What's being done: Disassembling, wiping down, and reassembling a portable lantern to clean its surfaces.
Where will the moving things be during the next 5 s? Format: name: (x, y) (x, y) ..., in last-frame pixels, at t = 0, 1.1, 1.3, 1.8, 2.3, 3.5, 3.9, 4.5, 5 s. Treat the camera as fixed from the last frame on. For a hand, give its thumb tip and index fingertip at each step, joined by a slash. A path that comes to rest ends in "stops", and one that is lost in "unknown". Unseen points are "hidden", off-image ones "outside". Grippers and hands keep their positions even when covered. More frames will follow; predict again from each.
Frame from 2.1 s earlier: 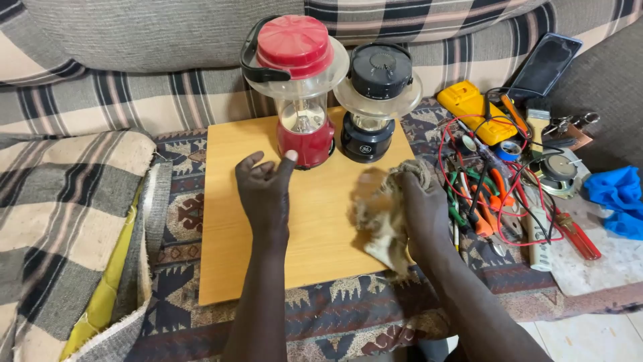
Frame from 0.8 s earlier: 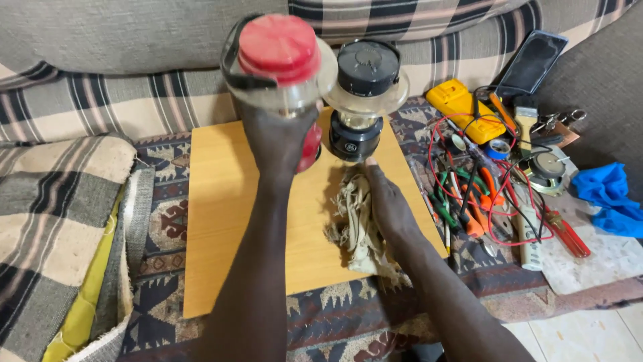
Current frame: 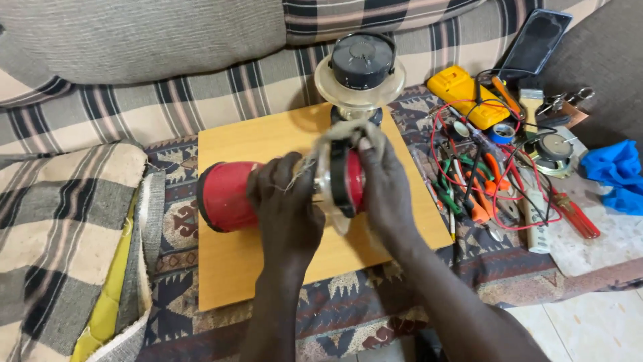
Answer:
red lantern: (281, 188) (271, 181) (260, 168) (282, 173) (242, 166) (262, 189) (294, 181) (266, 174) (248, 187)
beige cleaning rag: (347, 141) (341, 185) (317, 203) (337, 216) (304, 189) (322, 178) (365, 204) (346, 197) (317, 184)
left hand: (308, 202)/(312, 161) (309, 186)/(285, 159) (309, 181)/(240, 138) (303, 194)/(272, 156) (267, 162)/(237, 142) (295, 180)/(296, 151) (317, 194)/(344, 166) (281, 169)/(320, 142) (283, 172)/(289, 144)
right hand: (345, 143)/(351, 119) (337, 158)/(345, 133) (322, 201)/(322, 172) (339, 171)/(323, 148) (307, 225)/(297, 209) (329, 179)/(329, 160) (370, 161)/(368, 162) (351, 144)/(346, 139) (333, 173)/(327, 138)

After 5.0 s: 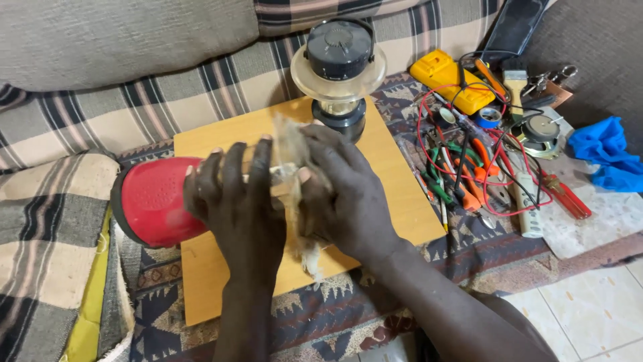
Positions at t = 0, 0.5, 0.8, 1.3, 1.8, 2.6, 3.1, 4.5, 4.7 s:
red lantern: (221, 194) (208, 194) (241, 183) (243, 175) (262, 179) (261, 169) (257, 160) (212, 148) (223, 147)
beige cleaning rag: (294, 186) (280, 172) (323, 214) (313, 197) (346, 207) (326, 187) (265, 174) (296, 162) (288, 167)
left hand: (259, 175)/(262, 144) (275, 187)/(266, 162) (273, 178)/(292, 153) (281, 178)/(259, 150) (292, 186)/(261, 148) (294, 181)/(259, 155) (286, 163)/(258, 141) (266, 190)/(251, 177) (278, 166)/(255, 145)
right hand: (311, 173)/(302, 135) (279, 211)/(274, 173) (327, 141)/(310, 129) (330, 143)/(313, 107) (342, 133)/(322, 122) (345, 135)/(329, 116) (270, 207)/(258, 208) (254, 217)/(273, 170) (289, 197)/(282, 186)

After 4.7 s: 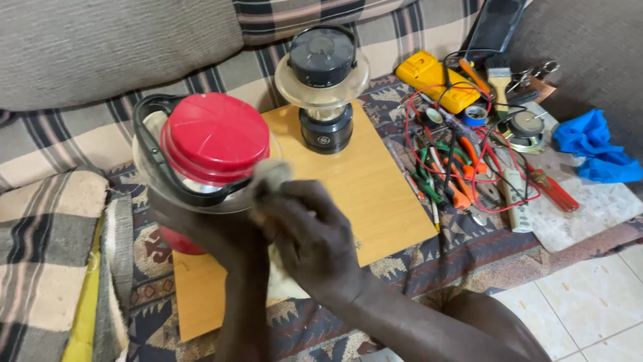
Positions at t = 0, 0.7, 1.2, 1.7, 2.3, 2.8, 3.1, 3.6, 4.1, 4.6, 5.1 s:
red lantern: (206, 163) (229, 189) (248, 187) (257, 183) (236, 171) (180, 165) (161, 171) (221, 177) (196, 179) (177, 166) (182, 171)
beige cleaning rag: (271, 181) (301, 227) (314, 255) (322, 230) (300, 239) (294, 219) (273, 273) (300, 274) (305, 259) (292, 255) (304, 250)
left hand: (264, 178)/(239, 159) (259, 186)/(240, 156) (294, 181)/(269, 158) (297, 174)/(266, 154) (269, 168)/(230, 150) (233, 146)/(142, 149) (187, 154)/(105, 175) (274, 171)/(191, 139) (224, 182)/(139, 146) (226, 153)/(184, 158) (247, 175)/(182, 157)
right hand: (274, 211)/(267, 201) (299, 184)/(288, 161) (321, 150)/(314, 130) (320, 131)/(311, 119) (315, 145)/(305, 115) (308, 155)/(297, 147) (245, 202)/(241, 161) (272, 171)/(265, 188) (295, 192)/(289, 199) (281, 168)/(295, 159) (325, 150)/(322, 159)

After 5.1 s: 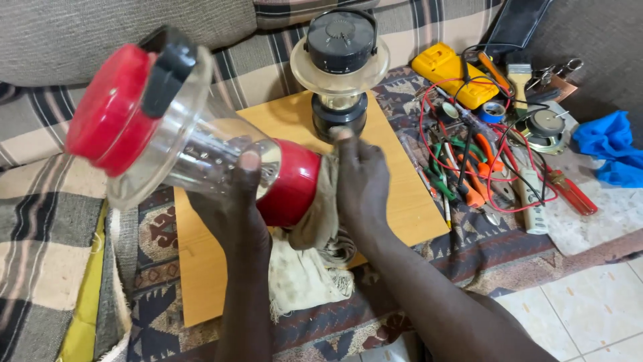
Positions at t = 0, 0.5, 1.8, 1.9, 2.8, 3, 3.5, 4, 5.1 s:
red lantern: (196, 146) (213, 145) (190, 133) (174, 136) (205, 133) (181, 126) (245, 129) (215, 140) (222, 120)
beige cleaning rag: (313, 236) (313, 252) (282, 264) (291, 160) (312, 247) (290, 277) (317, 253) (319, 245) (302, 264)
left hand: (263, 153)/(195, 133) (265, 167)/(236, 136) (263, 149)/(203, 149) (243, 143)/(146, 132) (301, 179)/(262, 136) (273, 149)/(243, 128) (319, 196)/(295, 152) (298, 197)/(273, 147) (284, 178)/(293, 154)
right hand: (341, 134)/(335, 144) (335, 132)/(321, 143) (277, 181)/(275, 158) (253, 209)/(253, 163) (312, 137)/(307, 135) (309, 155)/(313, 134) (316, 142)/(307, 146) (322, 146)/(312, 147) (284, 150)/(267, 116)

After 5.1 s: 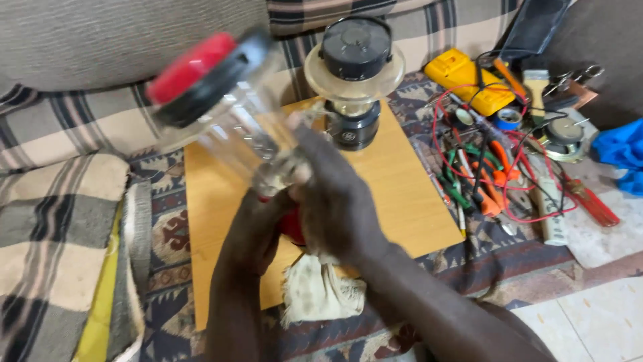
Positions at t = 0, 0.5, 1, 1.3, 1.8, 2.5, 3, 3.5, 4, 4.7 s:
red lantern: (241, 126) (273, 140) (305, 166) (292, 151) (292, 161) (236, 126) (262, 119) (211, 114) (244, 109) (215, 119)
beige cleaning rag: (318, 271) (327, 279) (341, 258) (346, 262) (335, 270) (281, 190) (332, 264) (306, 184) (325, 253) (339, 235)
left hand: (302, 184)/(309, 160) (317, 198)/(309, 162) (305, 224)/(297, 188) (267, 183)/(300, 182) (285, 202)/(290, 181) (243, 158)/(261, 155) (274, 177)/(267, 138) (246, 154)/(251, 150) (259, 160)/(259, 140) (249, 157)/(221, 138)
right hand: (302, 156)/(285, 122) (297, 160)/(304, 103) (362, 119)/(330, 130) (338, 132)/(296, 127) (316, 139)/(324, 120) (258, 223)/(272, 165) (321, 145)/(294, 160) (292, 185)/(298, 160) (311, 153)/(313, 156) (353, 166)/(366, 163)

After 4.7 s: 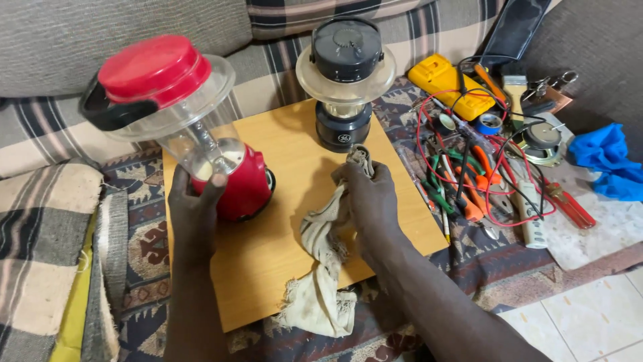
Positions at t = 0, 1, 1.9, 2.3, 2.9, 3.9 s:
red lantern: (191, 131) (203, 124) stops
black lantern: (345, 83) (345, 83) (328, 96) (311, 121) (339, 176) (298, 195)
beige cleaning rag: (323, 246) (347, 224) (348, 226) (350, 225) (372, 225) (347, 194)
left hand: (227, 168)/(200, 148) (265, 156)/(261, 162) (343, 158)/(287, 122) (336, 147)/(293, 121) (343, 173)/(333, 166) (346, 184)/(314, 160)
right hand: (337, 176)/(350, 172) (379, 128)/(389, 91) (350, 132)/(351, 137) (350, 146)/(351, 139) (359, 111)/(338, 96) (321, 148)/(315, 113)

